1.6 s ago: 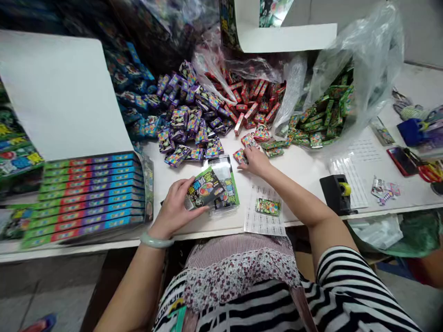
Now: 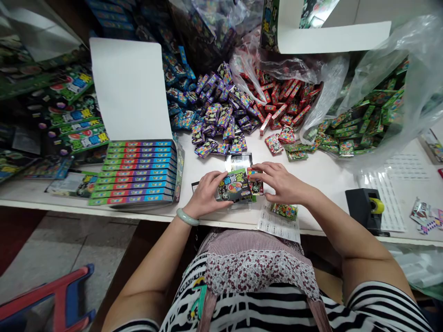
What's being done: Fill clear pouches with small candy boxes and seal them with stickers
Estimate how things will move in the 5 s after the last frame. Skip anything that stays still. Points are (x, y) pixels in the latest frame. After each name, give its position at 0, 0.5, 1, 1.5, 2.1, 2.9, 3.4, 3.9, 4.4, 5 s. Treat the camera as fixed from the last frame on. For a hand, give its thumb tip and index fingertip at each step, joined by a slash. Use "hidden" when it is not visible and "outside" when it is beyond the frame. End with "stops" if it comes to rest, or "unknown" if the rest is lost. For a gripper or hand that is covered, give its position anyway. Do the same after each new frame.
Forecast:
clear pouch with printed card: (233, 186) (237, 186) (224, 183) (224, 181) (224, 180) (227, 183) (231, 188) (234, 182) (219, 182) (203, 190)
small purple candy box: (238, 146) (238, 146) (238, 146) (235, 146) (261, 161) (261, 155) (256, 183) hidden hidden hidden
left hand: (232, 201)/(228, 172) (235, 202)/(230, 174) (225, 198)/(218, 171) (225, 198)/(216, 170) (226, 195)/(218, 168) (228, 198)/(222, 171) (230, 204)/(226, 174) (232, 200)/(227, 171) (224, 198)/(214, 169) (210, 209)/(189, 177)
right hand: (265, 193)/(247, 179) (255, 177)/(251, 164) (244, 171)/(240, 169) (237, 156)/(235, 137) (263, 170)/(265, 155) (261, 169)/(256, 146) (266, 192)/(245, 176) (255, 190)/(245, 168) (232, 164)/(227, 156) (183, 131)/(185, 117)

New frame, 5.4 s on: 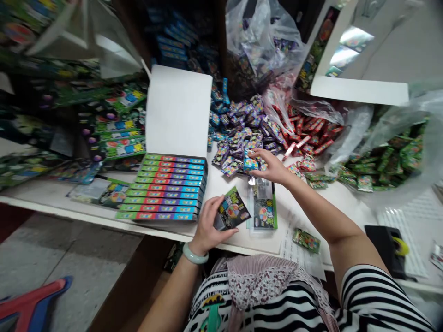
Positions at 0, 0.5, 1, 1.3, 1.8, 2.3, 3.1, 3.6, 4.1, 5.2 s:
clear pouch with printed card: (231, 210) (257, 210) (253, 205) (261, 205) (272, 212) (275, 208) (276, 222) (280, 229) (283, 233) (277, 219)
small blue candy box: (251, 164) (280, 189) (288, 189) (293, 187) (290, 211) hidden hidden hidden hidden hidden
left hand: (237, 227)/(223, 196) (256, 226)/(249, 195) (252, 219)/(245, 190) (257, 220)/(254, 191) (263, 230)/(265, 198) (275, 224)/(263, 194) (266, 214)/(260, 197) (271, 201)/(266, 195) (276, 205)/(269, 205) (264, 202)/(265, 197)
right hand: (251, 171)/(249, 157) (282, 196)/(287, 188) (285, 199)/(288, 183) (290, 198)/(291, 180) (289, 223)/(279, 200) (282, 212)/(281, 196) (283, 210)/(289, 199) (288, 207)/(287, 199) (285, 207)/(287, 208) (325, 224)/(321, 220)

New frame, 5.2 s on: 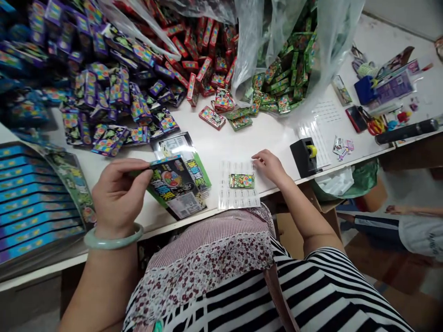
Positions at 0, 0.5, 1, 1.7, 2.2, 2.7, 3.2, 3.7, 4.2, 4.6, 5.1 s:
clear pouch with printed card: (173, 185) (180, 185) (180, 171) stops
left hand: (153, 172)/(147, 166) (169, 160)/(165, 155) (229, 160)/(219, 155) (230, 160)/(228, 157) (233, 165)/(229, 164) (234, 164)/(229, 166) (233, 166)/(229, 168) (233, 168)/(230, 168) (234, 170)/(228, 170) (233, 168)/(224, 172) (229, 168)/(224, 168)
right hand: (256, 162)/(252, 160) (253, 167)/(252, 160) (257, 161)/(258, 154) (257, 162)/(256, 156) (255, 163)/(254, 162) (256, 162)/(256, 165) (248, 165)/(251, 167) (243, 168)/(246, 168) (241, 169)/(241, 168) (239, 168)/(242, 171) (256, 165)/(255, 160)

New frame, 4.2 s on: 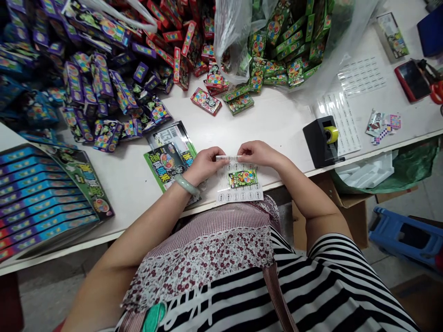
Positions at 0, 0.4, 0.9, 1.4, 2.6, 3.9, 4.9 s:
clear pouch with printed card: (165, 164) (165, 164) (165, 164) (165, 164) (144, 191) (104, 180) outside
sticker sheet: (239, 178) (237, 179) (239, 176) (244, 176) (250, 179) stops
clear sticker strip: hidden hidden hidden (250, 149) (127, 160) hidden hidden
left hand: (230, 162)/(224, 161) (228, 160)/(220, 164) (226, 160)/(220, 159) (229, 161)/(224, 159) (131, 172)/(124, 161) (65, 187)/(84, 167) outside
right hand: (239, 160)/(239, 159) (237, 159)/(240, 162) (257, 155)/(256, 149) (262, 144)/(264, 144) (117, 158)/(132, 156) (148, 168)/(156, 164) outside

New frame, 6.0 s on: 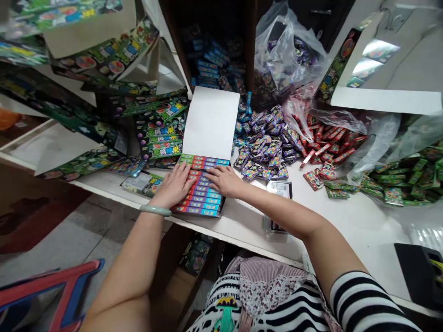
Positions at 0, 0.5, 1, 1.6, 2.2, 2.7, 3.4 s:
lidded candy display box: (203, 173) (203, 173) (201, 168) (202, 158) (214, 164) (191, 172) (191, 189)
left hand: (194, 176)/(190, 163) (196, 176)/(196, 168) (198, 118)/(198, 115) (282, 147)/(289, 142) (265, 41)/(262, 40) outside/(30, 95) (169, 202)/(187, 175)
right hand: (207, 185)/(203, 174) (219, 186)/(213, 175) (232, 116)/(231, 114) (213, 131)/(213, 131) (224, 128)/(219, 126) (212, 158)/(210, 164) (233, 114)/(231, 116)

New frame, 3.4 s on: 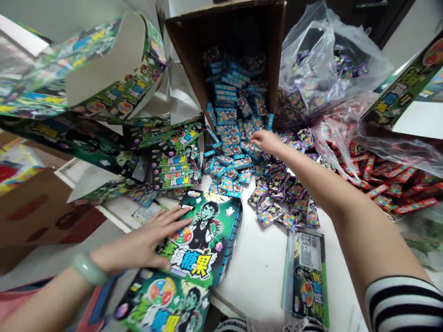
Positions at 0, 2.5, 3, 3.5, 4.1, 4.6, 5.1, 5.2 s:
handful of blue candy boxes: hidden (244, 139) (278, 129) (309, 144) (312, 148) stops
handful of blue candy boxes: hidden hidden hidden hidden (225, 175) (262, 131) (281, 144) (281, 144)
left hand: (169, 260)/(193, 221) (241, 159)/(233, 141) (273, 146)/(269, 117) (285, 137)/(279, 109) (217, 190)/(222, 167) (264, 137)/(268, 117) (222, 182)/(220, 175) (215, 193)/(214, 186)
right hand: (252, 142)/(250, 143) (254, 146)/(255, 122) (285, 143)/(286, 111) (327, 152)/(328, 121) (236, 188)/(230, 168) (264, 147)/(264, 127) (274, 163)/(264, 152) (243, 184)/(236, 178)

